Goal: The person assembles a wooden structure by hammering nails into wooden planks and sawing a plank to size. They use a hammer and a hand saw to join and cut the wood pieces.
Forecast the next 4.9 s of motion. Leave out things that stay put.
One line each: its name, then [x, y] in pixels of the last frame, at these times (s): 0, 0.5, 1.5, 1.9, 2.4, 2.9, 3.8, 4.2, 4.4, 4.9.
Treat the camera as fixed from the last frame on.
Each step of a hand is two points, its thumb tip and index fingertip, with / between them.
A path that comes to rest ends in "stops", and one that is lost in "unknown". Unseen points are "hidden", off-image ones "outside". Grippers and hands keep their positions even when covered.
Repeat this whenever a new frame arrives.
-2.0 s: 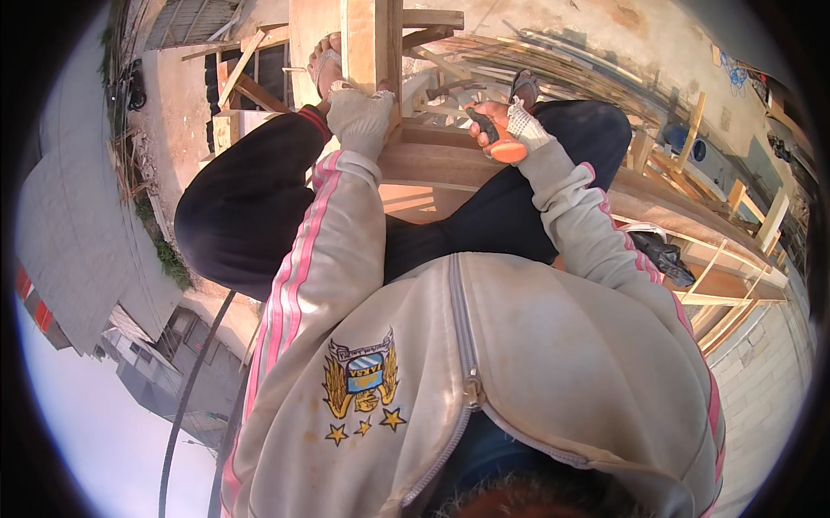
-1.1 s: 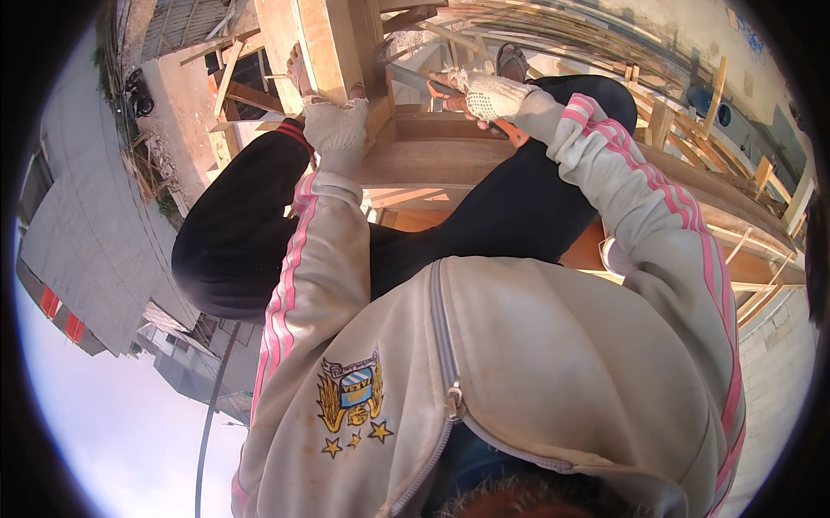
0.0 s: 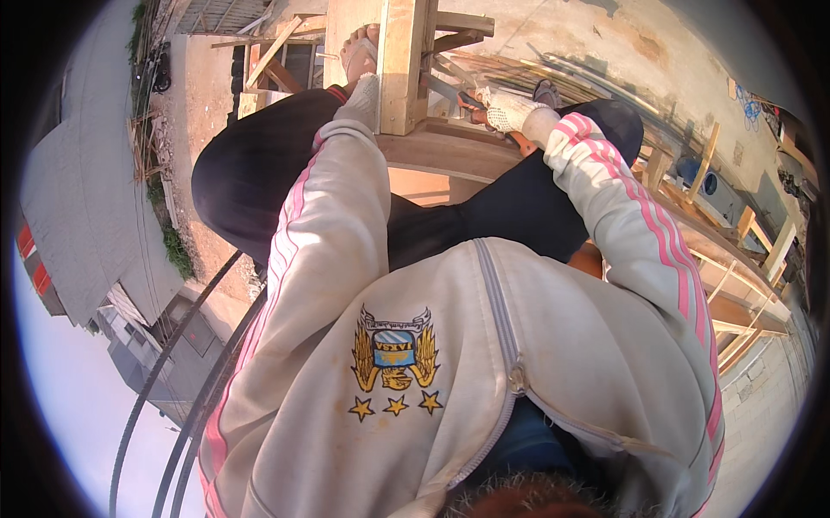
claw hammer with orange and black handle: [475, 105] [535, 98] [356, 78] [364, 96] [392, 82] [402, 95] [401, 114] [398, 110] [401, 111] [395, 118]
black plastic bag: [672, 270] [672, 270] [648, 254] [648, 246] [649, 248] [660, 264] [656, 275] [651, 271] [656, 281] [650, 279]
left hand: [387, 36]/[371, 44] outside/[449, 14] [351, 40]/[356, 45] [356, 51]/[360, 57] [369, 35]/[365, 25] [395, 34]/[386, 48] [399, 50]/[391, 75] [394, 49]/[385, 69] [399, 50]/[391, 70] [379, 51]/[381, 69]
right hand: [472, 119]/[466, 99] [543, 97]/[516, 88] [612, 234]/[613, 229] [619, 204]/[615, 201] [646, 206]/[643, 204] [650, 256]/[647, 254] [631, 232]/[639, 232] [633, 258]/[638, 257] [640, 233]/[646, 227] [626, 208]/[637, 205]

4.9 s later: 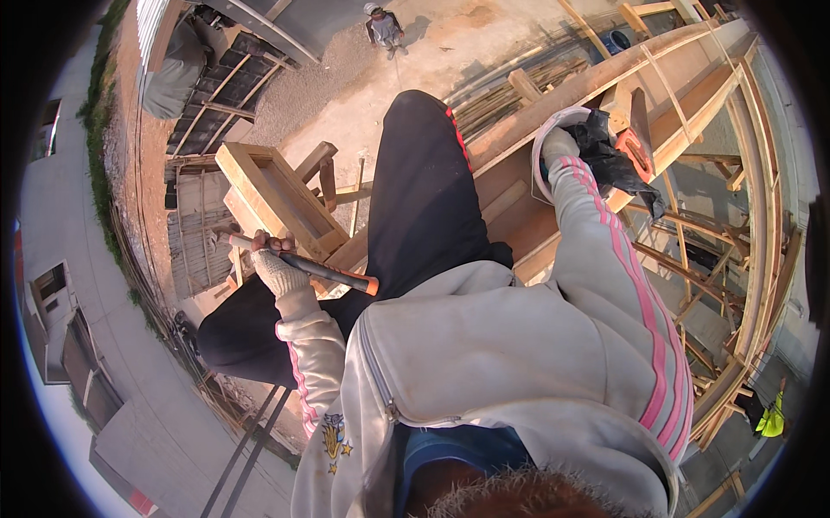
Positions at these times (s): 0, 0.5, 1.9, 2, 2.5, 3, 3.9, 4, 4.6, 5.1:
claw hammer with orange and black handle: [296, 260] [302, 256] [306, 173] [320, 159] [339, 161] [330, 171] [342, 177] [339, 174] [335, 181] [343, 165]
left hand: [253, 235]/[263, 242] [260, 232]/[268, 236] [266, 166]/[238, 150] [281, 145]/[291, 138] [326, 204]/[323, 211] [326, 227]/[323, 230] [332, 239]/[326, 241] [332, 238]/[327, 240] [340, 237]/[332, 242] [299, 197]/[289, 205]
right hand: [543, 141]/[550, 128] [553, 142]/[559, 130] [303, 195]/[304, 158] [318, 180]/[319, 150] [330, 170]/[340, 176] [329, 183]/[333, 176] [341, 181]/[338, 174] [338, 177]/[336, 169] [337, 186]/[339, 182] [340, 171]/[342, 160]

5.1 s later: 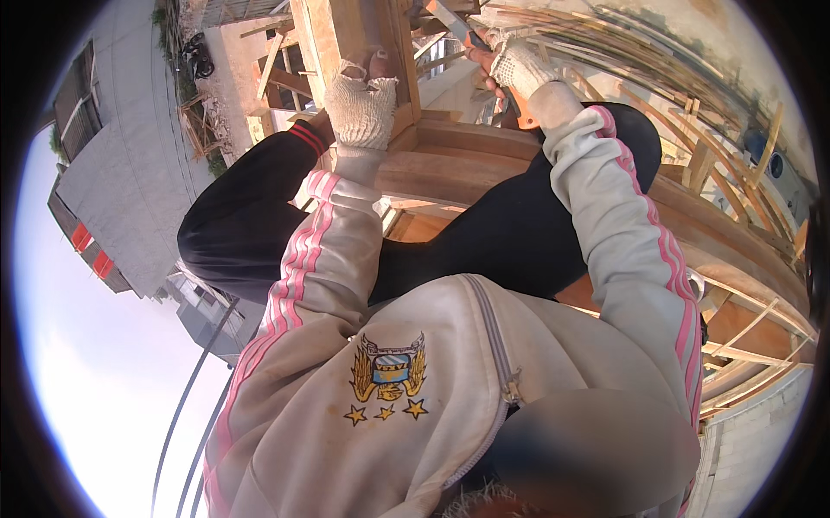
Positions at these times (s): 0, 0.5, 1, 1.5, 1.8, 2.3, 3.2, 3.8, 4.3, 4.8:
claw hammer with orange and black handle: [475, 44] [482, 26] [479, 62] [473, 70] outside [487, 112] [484, 58] [496, 40] [488, 109] [462, 51]
left hand: [391, 61]/[370, 55] [381, 127]/[347, 127] [384, 125]/[352, 128] [385, 125]/[351, 129] [387, 122]/[349, 124] [391, 126]/[328, 106] [393, 126]/[345, 115] [396, 127]/[355, 122] [397, 119]/[355, 113] [394, 122]/[348, 115]
right hand: [466, 54]/[477, 33] [466, 31]/[477, 8] [470, 63]/[476, 43] [465, 66]/[472, 46] outside [478, 107]/[471, 108] [473, 49]/[474, 46] [489, 52]/[495, 31] [492, 98]/[495, 83] [459, 66]/[461, 39]

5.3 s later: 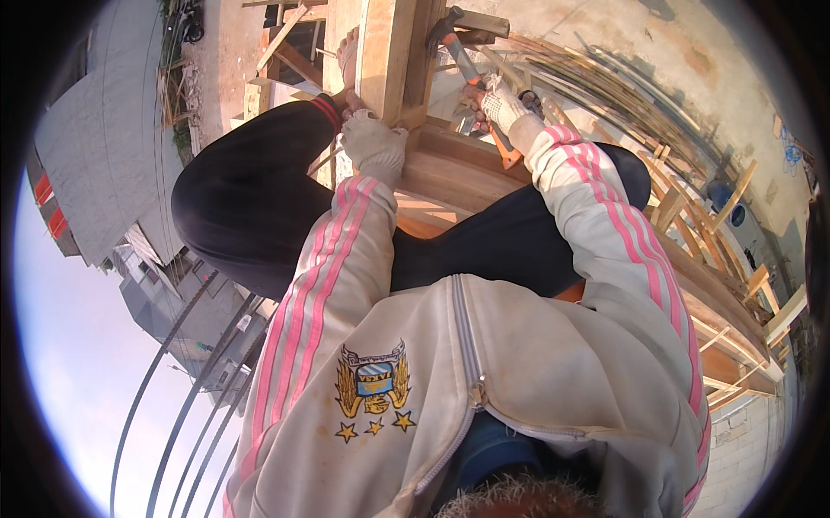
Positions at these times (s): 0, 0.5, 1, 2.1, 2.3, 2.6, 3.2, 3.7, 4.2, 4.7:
claw hammer with orange and black handle: [477, 88] [465, 107] [465, 113] [470, 110] [472, 111] [467, 113] [466, 96] [516, 31] [551, 15] [554, 17]
right hand: [463, 83]/[470, 96] [452, 114]/[459, 121] [460, 128]/[472, 130] [465, 131]/[475, 116] [467, 129]/[475, 119] [470, 132]/[474, 120] [461, 109]/[465, 94] [503, 33]/[507, 36] [527, 1]/[531, 15] [529, 2]/[530, 20]

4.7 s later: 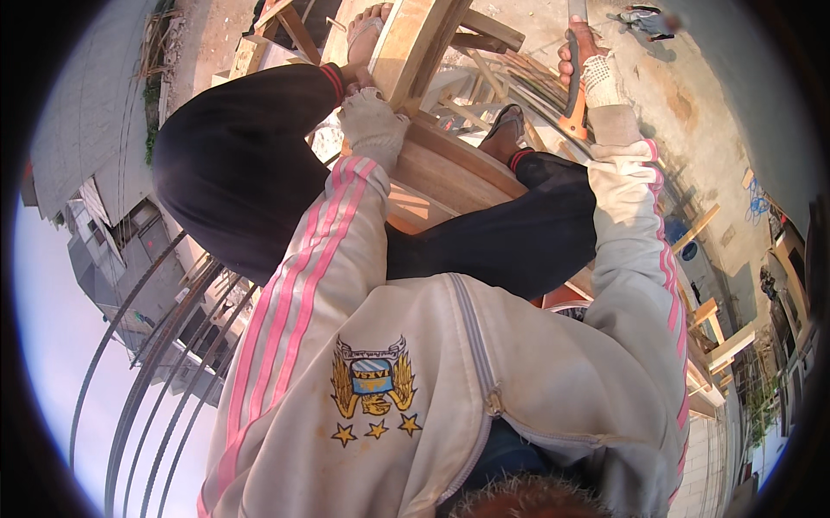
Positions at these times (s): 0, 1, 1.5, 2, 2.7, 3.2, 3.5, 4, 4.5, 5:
claw hammer with orange and black handle: [576, 47] [551, 98] [463, 141] [476, 148] [489, 81] [466, 93] [468, 89] [454, 117] [459, 108] [474, 105]
left hand: [401, 113]/[367, 92] [399, 109]/[364, 89] [398, 119]/[357, 77] [398, 117]/[355, 77] [449, 123]/[445, 96] [461, 139]/[453, 120] [409, 98]/[365, 59] [400, 108]/[362, 61] [401, 106]/[359, 62] [407, 102]/[358, 57]
right hand: [559, 28]/[551, 43] [540, 85]/[537, 98] [466, 127]/[464, 139] [466, 131]/[465, 144] [478, 87]/[482, 73] [458, 87]/[464, 92] [443, 91]/[453, 92] [440, 112]/[449, 120] [446, 104]/[450, 106] [459, 106]/[459, 108]

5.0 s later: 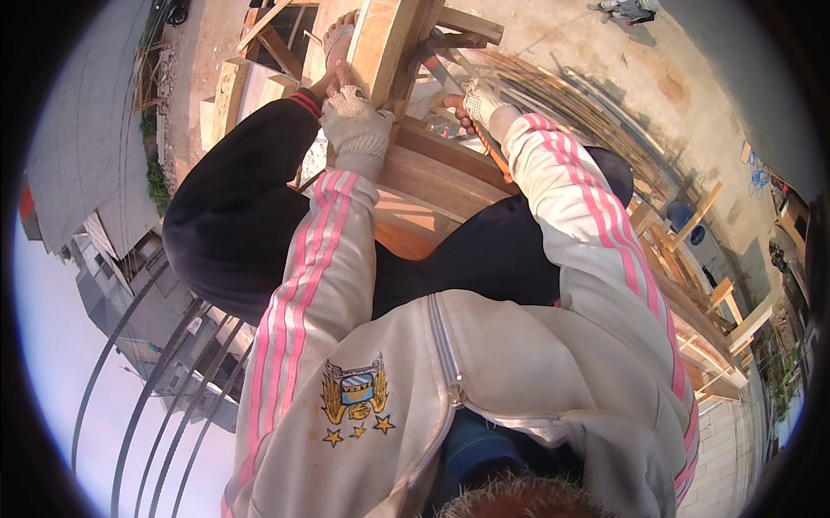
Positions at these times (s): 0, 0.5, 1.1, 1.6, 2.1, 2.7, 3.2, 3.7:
claw hammer with orange and black handle: [464, 104] [452, 107] [453, 115] [457, 117] [450, 111] [456, 120] [452, 120] [496, 110]
left hand: [392, 105]/[336, 63] [392, 102]/[345, 63] [451, 85]/[442, 92] [451, 93]/[451, 103] [416, 96]/[411, 103] [416, 108]/[413, 109] [402, 124]/[393, 113] [428, 100]/[416, 93]
right hand: [448, 106]/[449, 109] [438, 108]/[434, 112] [465, 107]/[445, 115] [468, 104]/[458, 115] [429, 109]/[445, 120] [437, 123]/[447, 129] [435, 122]/[449, 124] [481, 99]/[478, 108]

